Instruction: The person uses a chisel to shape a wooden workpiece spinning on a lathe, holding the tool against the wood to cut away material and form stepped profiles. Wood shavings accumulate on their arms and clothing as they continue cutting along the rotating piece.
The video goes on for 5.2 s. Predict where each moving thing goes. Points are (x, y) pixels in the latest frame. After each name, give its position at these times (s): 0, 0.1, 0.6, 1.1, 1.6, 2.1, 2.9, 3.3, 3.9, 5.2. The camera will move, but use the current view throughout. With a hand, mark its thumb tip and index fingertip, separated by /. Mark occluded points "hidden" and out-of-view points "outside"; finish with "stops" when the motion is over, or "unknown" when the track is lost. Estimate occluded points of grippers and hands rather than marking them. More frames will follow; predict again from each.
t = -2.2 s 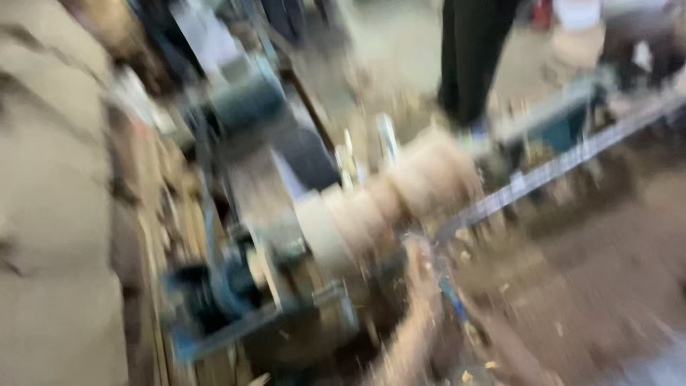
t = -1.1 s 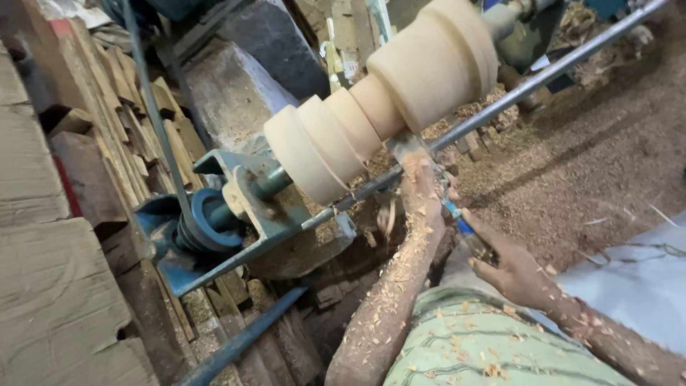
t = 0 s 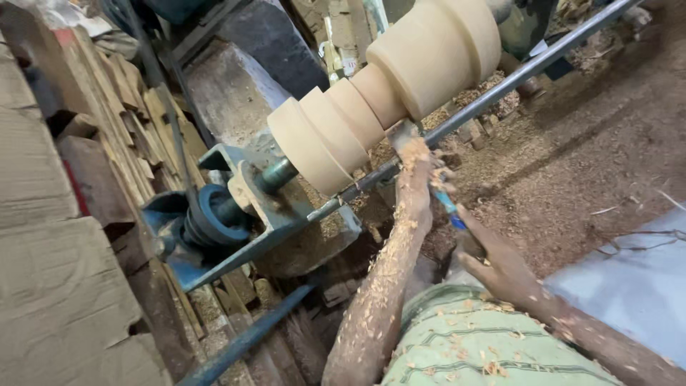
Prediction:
flat chisel with blue-banded handle: (442, 197) (467, 215) (456, 197) (438, 200) (437, 198) (452, 188) (439, 195) (496, 236) (452, 193) (445, 192)
left hand: (424, 160)/(437, 162) (427, 176)/(450, 180) (430, 159)/(446, 161) (417, 153)/(432, 162) (419, 151)/(431, 158) (427, 140)/(435, 138) (420, 150)/(431, 154) (432, 192)/(475, 202) (428, 152)/(443, 158) (425, 150)/(437, 156)
right hand: (469, 263)/(469, 214) (495, 272)/(491, 230) (478, 263)/(480, 211) (451, 262)/(454, 205) (453, 264)/(456, 209) (475, 250)/(470, 196) (457, 259)/(459, 203) (512, 276)/(509, 232) (471, 254)/(472, 200) (464, 252)/(466, 200)

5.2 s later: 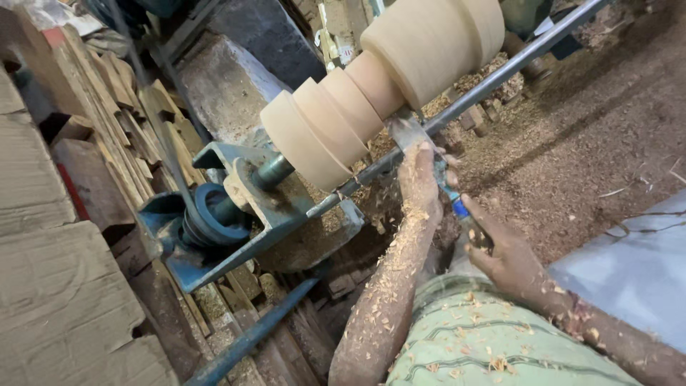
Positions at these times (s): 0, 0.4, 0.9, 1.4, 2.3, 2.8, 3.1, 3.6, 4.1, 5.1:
flat chisel with blue-banded handle: (447, 188) (451, 185) (442, 191) (453, 186) (444, 190) (455, 185) (453, 186) (445, 193) (501, 234) (448, 187)
left hand: (425, 145)/(438, 150) (428, 140)/(440, 145) (421, 146)/(432, 149) (428, 141)/(438, 144) (422, 141)/(432, 146) (428, 137)/(433, 137) (426, 142)/(438, 145) (421, 146)/(432, 153) (428, 192)/(480, 199) (420, 140)/(434, 148)
right hand: (468, 249)/(469, 195) (474, 248)/(471, 193) (462, 253)/(462, 201) (476, 246)/(472, 192) (465, 251)/(462, 197) (477, 245)/(473, 189) (477, 245)/(474, 189) (462, 250)/(462, 196) (539, 279)/(524, 238) (469, 248)/(468, 193)

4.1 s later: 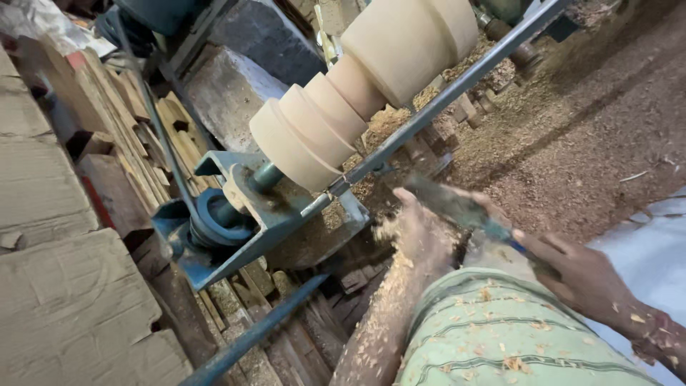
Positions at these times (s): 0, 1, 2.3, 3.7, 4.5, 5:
flat chisel with blue-banded handle: (491, 227) (432, 183) (435, 180) (502, 221) (441, 183) (433, 182)
left hand: (403, 190)/(455, 195) (403, 138)/(418, 145) (403, 133)/(418, 137) (407, 180)/(462, 196) (413, 137)/(433, 145) (411, 138)/(427, 146)
right hand: (530, 271)/(514, 230) (455, 243)/(451, 188) (460, 239)/(455, 188) (536, 259)/(523, 217) (463, 245)/(463, 190) (455, 245)/(455, 191)

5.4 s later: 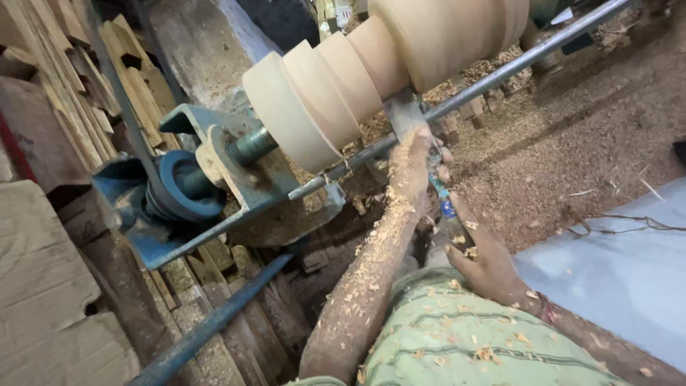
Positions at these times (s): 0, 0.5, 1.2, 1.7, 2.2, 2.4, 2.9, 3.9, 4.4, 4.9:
flat chisel with blue-banded handle: (438, 188) (445, 184) (452, 184) (450, 180) (446, 181) (485, 233) (451, 182) (438, 186) stops
left hand: (424, 134)/(436, 138) (429, 129)/(440, 130) (431, 131)/(446, 143) (430, 124)/(440, 131) (434, 130)/(442, 137) (439, 175)/(473, 193) (427, 139)/(446, 144) (420, 136)/(434, 145) stops
right hand: (449, 252)/(458, 196) (458, 245)/(464, 189) (469, 246)/(472, 192) (467, 239)/(468, 187) (467, 245)/(471, 193) (497, 269)/(497, 224) (469, 246)/(474, 195) (449, 247)/(457, 195) (459, 241)/(466, 191) (455, 244)/(461, 194)

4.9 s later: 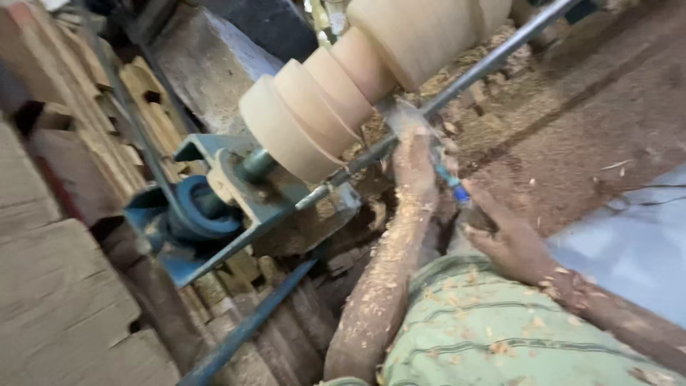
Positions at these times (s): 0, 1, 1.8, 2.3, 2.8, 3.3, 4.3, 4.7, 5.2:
flat chisel with blue-banded handle: (447, 176) (448, 175) (442, 179) (441, 180) (454, 172) (451, 175) (512, 240) (506, 229) (500, 211)
left hand: (418, 128)/(436, 136) (422, 132)/(435, 133) (418, 128)/(431, 134) (414, 130)/(429, 136) (423, 124)/(436, 127) (423, 128)/(440, 133) (447, 218)/(466, 228) (443, 209)/(455, 220) (438, 189)/(459, 200)
right hand: (468, 236)/(467, 184) (471, 237)/(471, 185) (464, 238)/(464, 185) (459, 239)/(461, 186) (478, 229)/(477, 175) (474, 236)/(473, 180) (538, 270)/(540, 227) (551, 272)/(548, 233) (549, 252)/(536, 212)

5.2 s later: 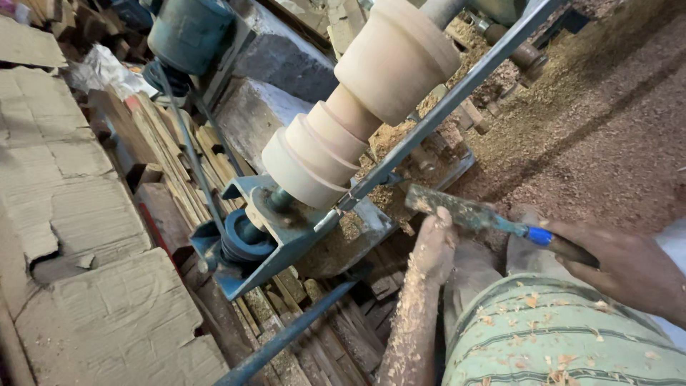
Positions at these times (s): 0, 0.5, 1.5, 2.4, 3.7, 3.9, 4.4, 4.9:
flat chisel with blue-banded handle: (504, 224) (485, 195) (435, 195) (448, 184) (495, 227) (508, 228) (458, 192) (448, 182)
left hand: (434, 207)/(458, 215) (416, 170)/(449, 177) (405, 160)/(419, 161) (417, 151)/(430, 154) (429, 212)/(460, 211) (405, 199)/(437, 193) (421, 161)/(438, 158) (413, 146)/(433, 149)
right hand: (568, 264)/(550, 223) (528, 254)/(516, 201) (460, 254)/(454, 203) (484, 241)/(475, 187) (549, 271)/(538, 226) (567, 265)/(543, 223) (494, 246)/(487, 196) (479, 237)/(468, 186)

